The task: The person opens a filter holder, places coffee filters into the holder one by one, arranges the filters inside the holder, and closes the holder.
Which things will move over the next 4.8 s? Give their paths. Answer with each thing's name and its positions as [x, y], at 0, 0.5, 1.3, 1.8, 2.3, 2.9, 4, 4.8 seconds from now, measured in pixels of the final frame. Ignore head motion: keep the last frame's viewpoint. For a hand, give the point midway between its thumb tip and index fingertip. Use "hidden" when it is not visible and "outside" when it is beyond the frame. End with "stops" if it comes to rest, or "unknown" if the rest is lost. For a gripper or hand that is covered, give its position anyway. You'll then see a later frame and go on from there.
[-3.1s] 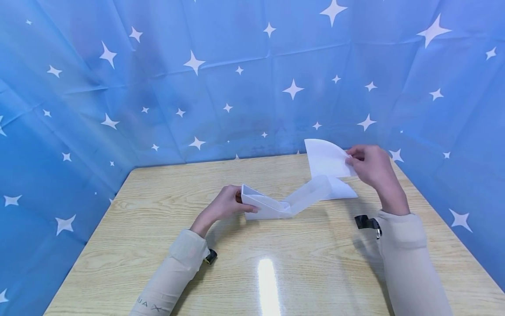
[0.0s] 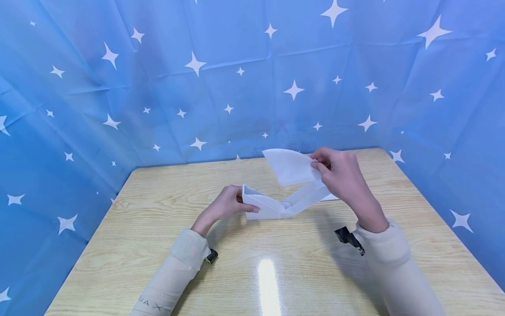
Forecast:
white paper coffee filter: [290, 166] [283, 169] [275, 175] [270, 179] [267, 185] [265, 187] [262, 190] [263, 193]
right hand: [317, 161] [310, 164] [301, 170] [296, 173] [291, 178] [287, 180] [285, 187] [285, 192]

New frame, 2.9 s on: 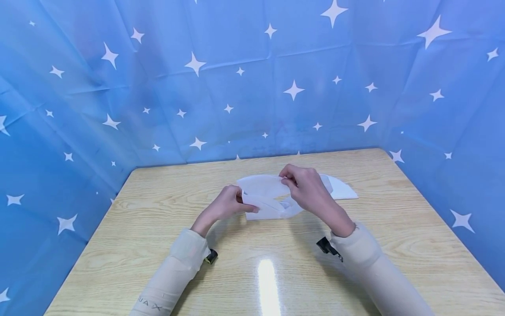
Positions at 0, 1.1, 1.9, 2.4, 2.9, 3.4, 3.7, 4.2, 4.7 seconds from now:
right hand: [287, 180] [285, 187] [285, 192] stops

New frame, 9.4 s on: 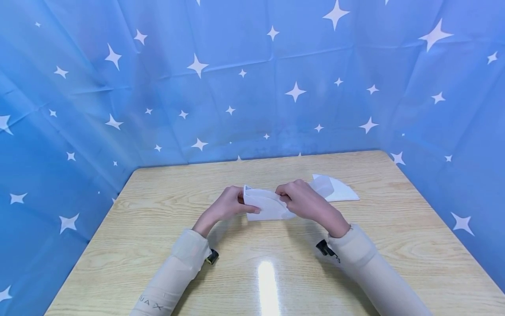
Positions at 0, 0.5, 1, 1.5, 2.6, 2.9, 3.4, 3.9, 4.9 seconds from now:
right hand: [288, 199] [288, 200] [288, 201] [288, 201] [286, 207] [286, 207] [289, 203] [291, 191] [329, 165]

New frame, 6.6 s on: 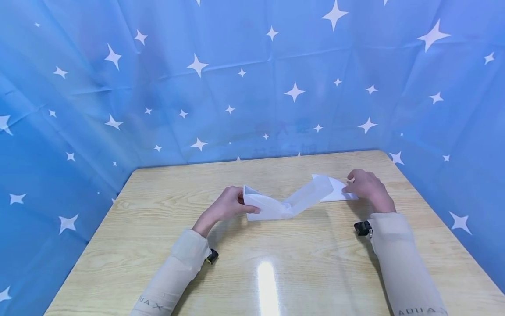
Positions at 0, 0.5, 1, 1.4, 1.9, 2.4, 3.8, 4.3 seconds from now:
white paper coffee filter: [335, 190] [336, 190] [337, 188] [336, 185] [335, 186] [335, 186] [336, 170] [335, 163]
right hand: [353, 184] [354, 189] [354, 188] [354, 194] [355, 192] [358, 190] [360, 175] [360, 167]

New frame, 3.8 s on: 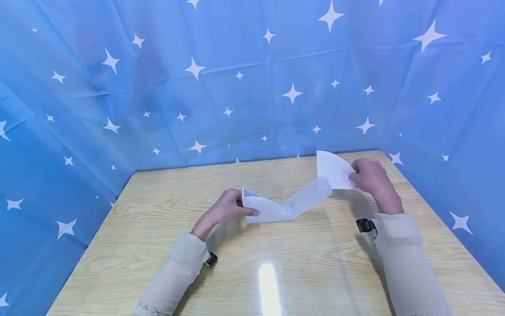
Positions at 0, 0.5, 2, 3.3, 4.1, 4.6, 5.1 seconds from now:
white paper coffee filter: [334, 171] [333, 164] [331, 147] [311, 154] [300, 159] [292, 164] [284, 171]
right hand: [359, 176] [358, 168] [360, 152] [339, 157] [329, 162] [320, 166] [310, 173]

